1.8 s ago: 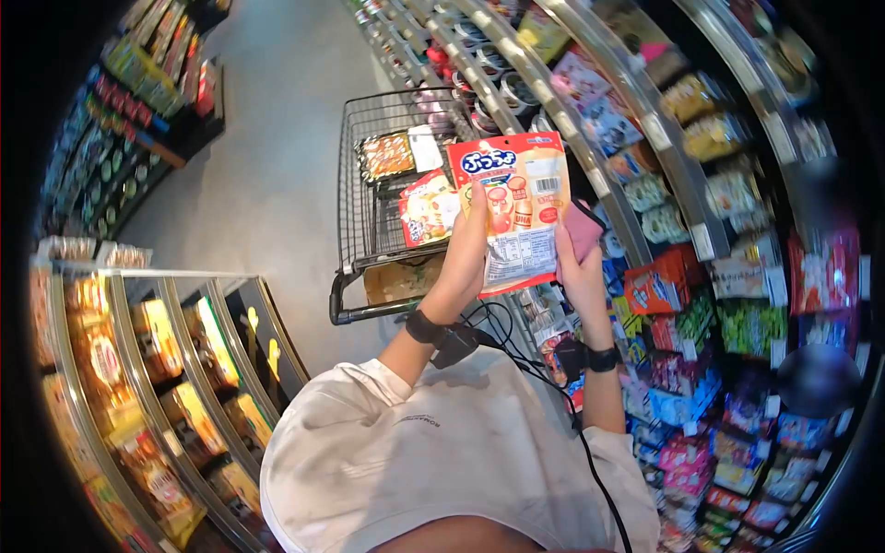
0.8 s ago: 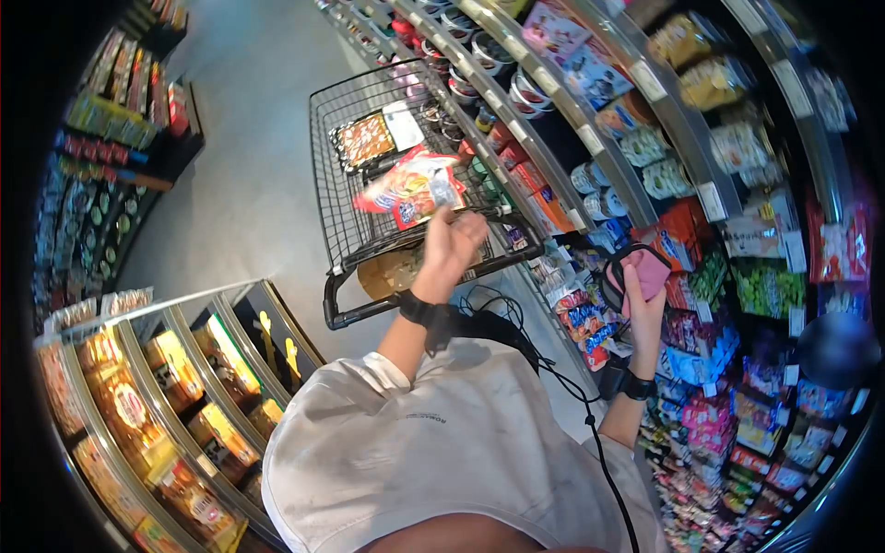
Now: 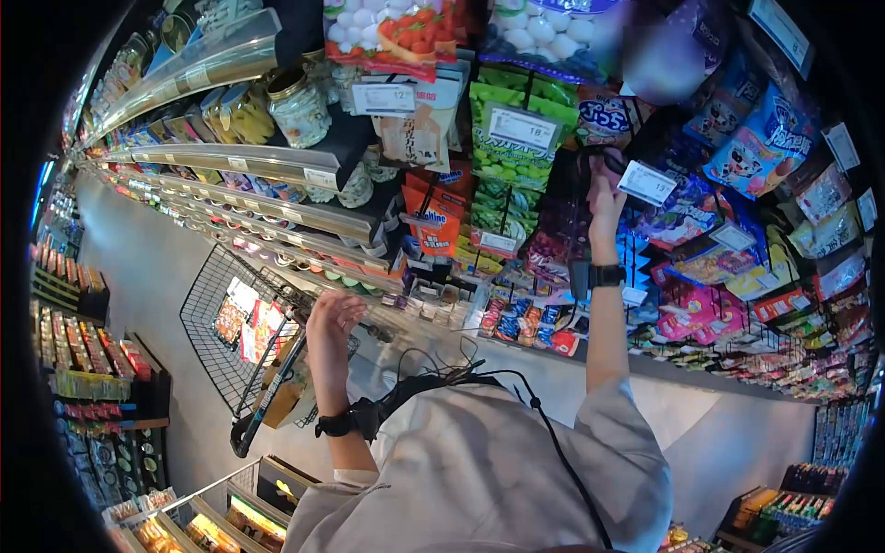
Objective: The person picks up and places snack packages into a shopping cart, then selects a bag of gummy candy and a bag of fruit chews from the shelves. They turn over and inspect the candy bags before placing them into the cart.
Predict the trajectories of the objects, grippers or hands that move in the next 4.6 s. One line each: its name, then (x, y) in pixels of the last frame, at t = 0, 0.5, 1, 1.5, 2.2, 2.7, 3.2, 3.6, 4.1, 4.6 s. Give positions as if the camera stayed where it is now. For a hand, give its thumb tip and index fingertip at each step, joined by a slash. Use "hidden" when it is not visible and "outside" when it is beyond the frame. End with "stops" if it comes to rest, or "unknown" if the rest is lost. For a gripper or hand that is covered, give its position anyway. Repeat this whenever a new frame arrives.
pink cloth with black trim: (600, 177) (603, 166) (605, 291) (435, 286) (378, 269) (446, 305) (491, 296) (313, 372) (215, 380) (208, 314)
red and cream Puccho candy bag: (606, 118) (611, 123) (559, 246) (335, 298) (391, 312) (442, 287) (398, 279) (312, 287) (261, 312) (276, 328)
left hand: (331, 300)/(342, 294) (369, 296)/(385, 294) (374, 290)/(393, 276) (322, 309)/(334, 283) (368, 319)/(387, 295) (395, 306)/(430, 275) (343, 313)/(370, 276) (267, 340)/(264, 299) (186, 374)/(209, 340) (211, 361)/(220, 341)
right hand: (597, 171)/(600, 164) (604, 164)/(605, 162) (599, 291)/(617, 264) (390, 307)/(400, 281) (372, 299)/(372, 257) (436, 354)/(428, 307) (462, 313)/(450, 278) (326, 375)/(308, 331) (235, 412)/(196, 380) (206, 329)/(206, 307)

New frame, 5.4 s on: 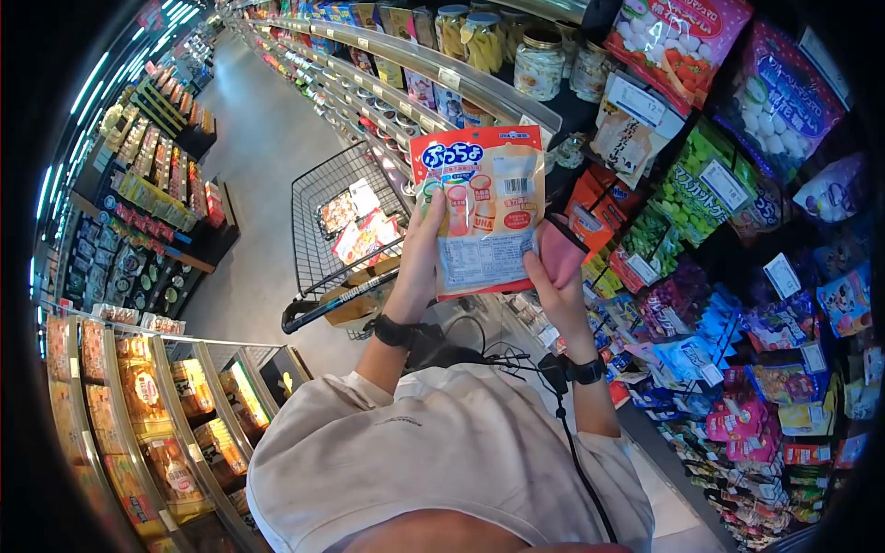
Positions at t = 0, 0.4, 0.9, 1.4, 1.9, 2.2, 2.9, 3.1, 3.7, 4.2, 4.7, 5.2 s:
pink cloth with black trim: (560, 249) (541, 225) (420, 179) (407, 188) (513, 209) (690, 301) (749, 241) (759, 229) (732, 350) (705, 305) (643, 234) (612, 241)
red and cream Puccho candy bag: (483, 210) (476, 222) (447, 202) (358, 222) (361, 243) stops
red and cream Puccho candy bag: (765, 210) (765, 210) (765, 210) (765, 210) (765, 210) (765, 210) (761, 214) (760, 220) (746, 298) (620, 249) (606, 262) (598, 213)
left hand: (435, 193)/(453, 184) (428, 197)/(440, 185) (341, 198)/(355, 193) (310, 209)/(316, 204) (392, 204)/(407, 204) (485, 232)/(496, 232) (550, 270)/(560, 273) (547, 264)/(557, 267) (592, 264)/(599, 262) (604, 273)/(614, 245) (599, 289)/(618, 242) (562, 202)/(593, 201)
right hand: (527, 259)/(540, 223) (509, 227)/(516, 202) (401, 180)/(409, 175) (398, 177)/(411, 171) (508, 205)/(527, 195) (691, 293)/(693, 285) (755, 222)/(752, 222) (750, 226)/(754, 225) (732, 347)/(742, 336) (678, 302)/(686, 288) (612, 248)/(639, 211) (583, 268)/(613, 223)

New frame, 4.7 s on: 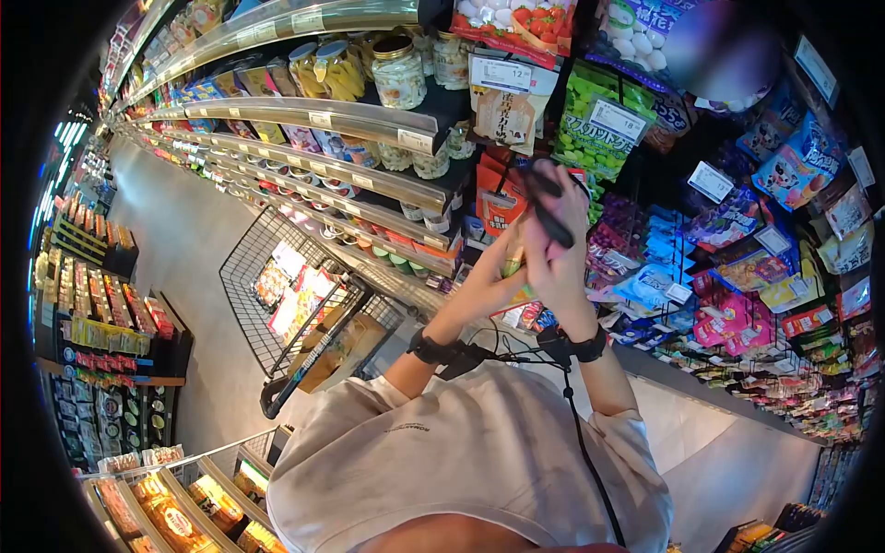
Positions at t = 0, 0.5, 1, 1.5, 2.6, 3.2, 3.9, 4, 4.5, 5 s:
pink cloth with black trim: (546, 203) (519, 221) (513, 218) (607, 241) (639, 231) (509, 262) (332, 251) (329, 247) (409, 229) (656, 213)
red and cream Puccho candy bag: (523, 242) (495, 199) (486, 192) (525, 195) (554, 250) (445, 240) (299, 235) (266, 265) (305, 303) (305, 303)
left hand: (528, 269)/(528, 217) (456, 205)/(488, 190) (446, 205)/(477, 193) (477, 196)/(494, 182) (592, 253)/(588, 240) (412, 242)/(415, 225) (252, 277)/(254, 267) (234, 289)/(237, 284) (301, 272)/(317, 263) (388, 244)/(395, 258)
right hand: (521, 230)/(535, 183) (501, 258)/(514, 204) (498, 255)/(515, 198) (580, 239)/(582, 210) (626, 246)/(623, 214) (471, 278)/(485, 240) (319, 257)/(327, 234) (317, 251)/(325, 229) (399, 234)/(414, 212) (650, 204)/(653, 196)

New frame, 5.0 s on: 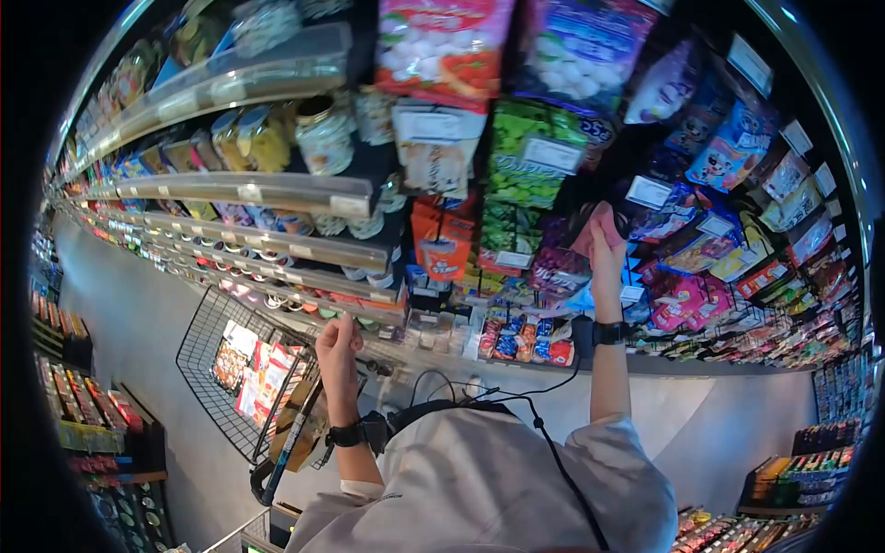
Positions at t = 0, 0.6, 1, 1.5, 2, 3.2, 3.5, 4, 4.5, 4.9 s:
pink cloth with black trim: (597, 229) (578, 157) (588, 212) (538, 321) (435, 300) (494, 294) (567, 293) (501, 322) (487, 306) (388, 378)
red and cream Puccho candy bag: (596, 137) (596, 146) (617, 183) (488, 321) (398, 318) (489, 309) (580, 317) (606, 334) (556, 419) (327, 496)
left hand: (344, 318)/(353, 331) (435, 307)/(449, 319) (455, 302)/(465, 314) (464, 349)/(460, 310) (415, 349)/(406, 313) (447, 302)/(472, 283) (536, 308)/(535, 289) (576, 338)/(586, 318) (520, 388)/(518, 372) (303, 474)/(315, 440)
right hand: (591, 223)/(591, 214) (583, 144)/(584, 141) (612, 213)/(615, 203) (539, 326)/(537, 306) (396, 358)/(386, 310) (517, 358)/(521, 317) (605, 317)/(587, 298) (602, 377)/(599, 348) (548, 375)/(534, 346) (385, 483)/(359, 440)

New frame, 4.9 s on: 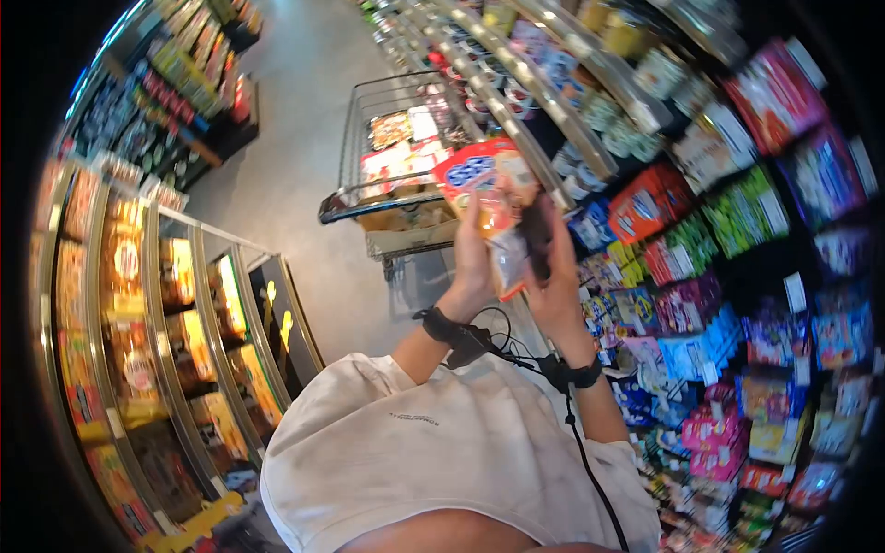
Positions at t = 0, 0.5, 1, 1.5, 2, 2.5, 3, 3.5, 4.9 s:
pink cloth with black trim: (536, 238) (520, 212) (461, 128) (444, 134) (444, 134) (444, 134) hidden hidden hidden
red and cream Puccho candy bag: (492, 214) (395, 210) (338, 175) (383, 124) (436, 106) (562, 182) (718, 334) (765, 318) (765, 304)
left hand: (471, 192)/(508, 187) (393, 207)/(398, 191) (360, 176)/(349, 167) (403, 135)/(385, 129) (436, 122)/(424, 114) (535, 174)/(533, 176) (710, 310)/(711, 306) (762, 300)/(777, 288) (767, 300)/(784, 281)
right hand: (523, 265)/(553, 215) (448, 205)/(453, 192) (440, 118)/(440, 109) (441, 113)/(436, 109) (450, 137)/(449, 119) (578, 209)/(575, 201) (729, 345)/(732, 337) (776, 332)/(778, 325) (786, 317)/(783, 310)

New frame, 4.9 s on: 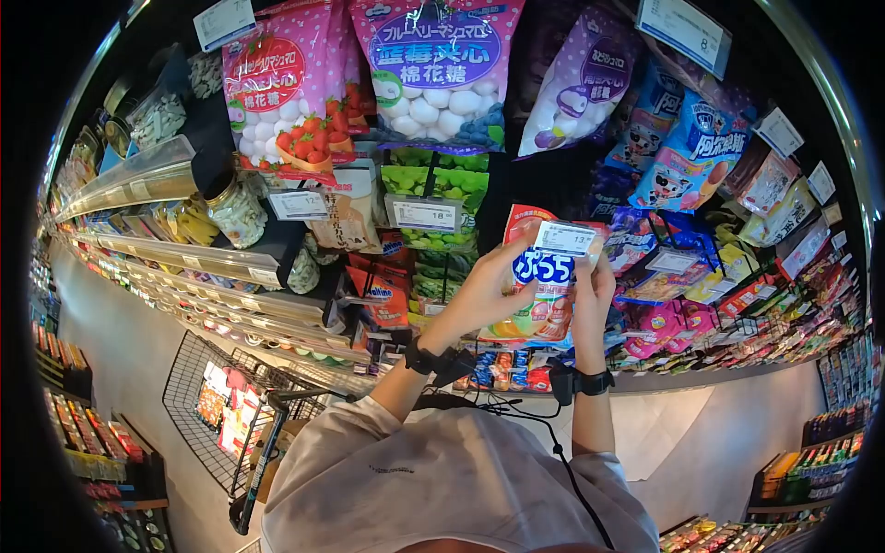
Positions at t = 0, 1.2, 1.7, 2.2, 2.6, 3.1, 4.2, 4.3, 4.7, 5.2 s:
red and cream Puccho candy bag: (241, 420) (241, 420) (241, 420) (241, 420) (241, 420) (241, 420) (243, 412) (241, 411) (193, 400) (245, 457)
red and cream Puccho candy bag: (545, 276) (544, 271) (543, 227) (537, 186) stops
left hand: (536, 286)/(537, 235) (539, 282)/(527, 220) (521, 244)/(524, 192) (526, 211)/(518, 167) (521, 294)/(519, 273) (239, 407)/(246, 409) (254, 422)/(242, 416) (251, 422)/(242, 417) (203, 409)/(197, 403) (266, 454)/(257, 453)
right hand: (586, 255)/(576, 248) (589, 232)/(570, 248) (581, 289)/(586, 267) (644, 357)/(636, 348) (633, 364)/(623, 359) (508, 361)/(496, 358) (337, 395)/(338, 393) (339, 396)/(341, 394) (353, 394)/(350, 389) (425, 402)/(410, 410)

